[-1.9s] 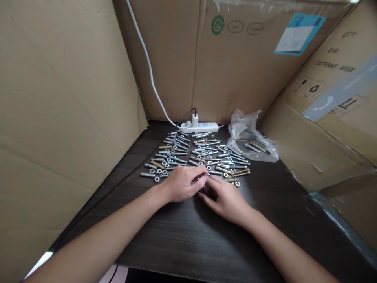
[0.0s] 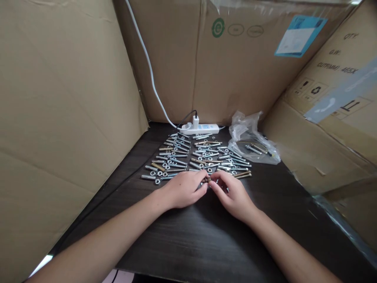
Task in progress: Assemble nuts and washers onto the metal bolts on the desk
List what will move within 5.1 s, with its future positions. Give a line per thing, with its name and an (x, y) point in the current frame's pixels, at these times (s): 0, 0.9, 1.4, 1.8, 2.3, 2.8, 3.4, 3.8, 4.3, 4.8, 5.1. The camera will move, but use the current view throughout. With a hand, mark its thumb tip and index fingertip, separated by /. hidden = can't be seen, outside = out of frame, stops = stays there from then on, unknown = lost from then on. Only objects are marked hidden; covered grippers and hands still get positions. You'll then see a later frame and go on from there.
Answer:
right hand: (212, 184)/(211, 183) (214, 182)/(217, 192) (216, 188)/(210, 182) (214, 182)/(217, 190) (215, 187)/(210, 182) (214, 182)/(219, 193) (216, 188)/(211, 184) (214, 187)/(212, 185) (216, 183)/(216, 188) (213, 186)/(209, 180) (213, 184)/(211, 183)

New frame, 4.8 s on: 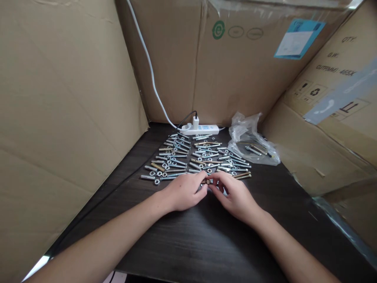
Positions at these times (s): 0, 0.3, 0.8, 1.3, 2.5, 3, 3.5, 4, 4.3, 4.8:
left hand: (206, 187)/(206, 185) (207, 188)/(208, 185) (208, 189)/(207, 188) (208, 185)/(209, 184) (211, 193)/(211, 190) (207, 188)/(208, 185) (208, 188)/(208, 184) (209, 189)/(209, 183) (210, 191)/(209, 189) (207, 180)/(208, 185)
right hand: (213, 187)/(208, 181) (212, 185)/(211, 184) (216, 190)/(210, 185) (214, 185)/(212, 183) (214, 184)/(219, 197) (216, 187)/(209, 183) (213, 185)/(210, 183) (213, 185)/(211, 186) (214, 181)/(218, 195) (220, 178)/(224, 188)

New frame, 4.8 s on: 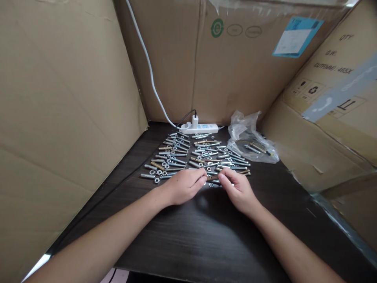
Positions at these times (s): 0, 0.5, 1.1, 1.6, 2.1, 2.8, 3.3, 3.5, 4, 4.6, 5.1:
gold bolt: (212, 178) (214, 168) (248, 146) (243, 145) (247, 148) stops
long silver bolt: (214, 185) (214, 185) (214, 185) (214, 185) (211, 180) (207, 171) (206, 173) (207, 172) (218, 161) (218, 163) (216, 165)
left hand: (207, 178)/(207, 183) (206, 178)/(206, 179) (202, 181)/(207, 183) (193, 170)/(195, 173) (190, 175)/(192, 176) (193, 170)/(195, 169) (202, 175)/(203, 173) (205, 175)/(204, 173) (197, 180)/(199, 179) (203, 186)/(206, 182) (205, 181)/(204, 182)
right hand: (219, 175)/(224, 186) (217, 173)/(215, 175) (248, 149)/(250, 150) (246, 148)/(246, 148) (219, 184)/(218, 183) (222, 174)/(219, 173) (214, 179)/(210, 173) (212, 178)/(207, 173) (225, 167)/(222, 162) (224, 169)/(221, 164) (223, 171)/(220, 167)

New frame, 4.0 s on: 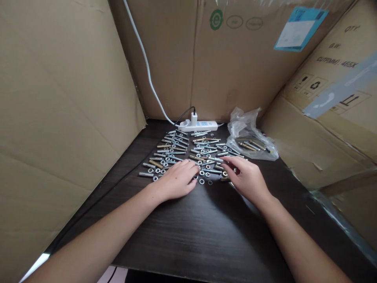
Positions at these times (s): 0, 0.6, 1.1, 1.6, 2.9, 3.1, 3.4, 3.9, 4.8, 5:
long silver bolt: (217, 160) (217, 161) (215, 164) (210, 167) (215, 173) (223, 165) (224, 168) (219, 170) (213, 174) (216, 175)
flat silver washer: (201, 182) (201, 182) (203, 178) (200, 161) (211, 173) hidden hidden hidden hidden hidden
thin dark lock washer: (210, 182) (210, 182) (210, 182) (210, 182) (210, 182) (210, 182) (210, 182) (207, 168) (208, 173) hidden
left hand: (196, 178)/(198, 177) (202, 184)/(205, 180) (204, 179)/(202, 180) (198, 162)/(200, 165) (208, 177)/(210, 172) (208, 182)/(210, 180) (210, 186)/(210, 183) (207, 172)/(206, 173) (206, 178)/(208, 175) (202, 176)/(203, 172)
right hand: (224, 166)/(221, 160) (223, 167)/(220, 162) (222, 170)/(219, 165) (216, 173)/(214, 170) (214, 176)/(211, 173) (222, 168)/(220, 164) (221, 171)/(218, 167) (218, 173)/(216, 172) (210, 176)/(208, 179) (211, 176)/(211, 176)

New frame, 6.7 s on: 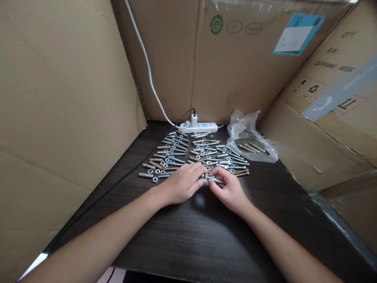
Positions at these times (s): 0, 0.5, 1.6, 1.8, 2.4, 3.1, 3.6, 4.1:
left hand: (207, 181)/(207, 180) (205, 183)/(208, 173) (201, 180)/(207, 171) (207, 179)/(204, 181) (205, 180)/(207, 179) stops

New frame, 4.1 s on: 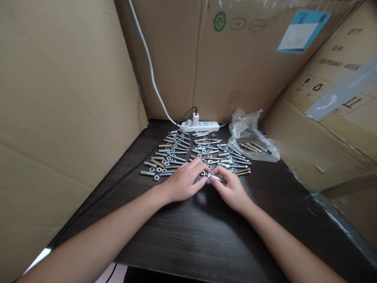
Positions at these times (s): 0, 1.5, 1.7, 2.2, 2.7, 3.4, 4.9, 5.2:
long silver bolt: (216, 178) (216, 178) (216, 179) (216, 179) (214, 180) (246, 149) (240, 149) (240, 149)
silver hex nut: (209, 175) (209, 177) (209, 178) (209, 178) (209, 179) (242, 146) hidden hidden
short thick silver bolt: (147, 173) (147, 173) (147, 173) (147, 173) (147, 173) (147, 173) (148, 178) (143, 180)
left hand: (206, 178)/(209, 176) (207, 179)/(209, 178) (203, 178)/(209, 174) (206, 182)/(209, 178) (203, 183)/(208, 178) (189, 162)/(193, 164) (147, 174)/(148, 178) (144, 175)/(148, 177)
right hand: (210, 179)/(212, 180) (211, 179)/(213, 182) (211, 180)/(213, 182) (210, 181)/(212, 183) (212, 179)/(212, 184) (248, 152)/(247, 150) (181, 179)/(179, 177) (177, 179)/(175, 178)

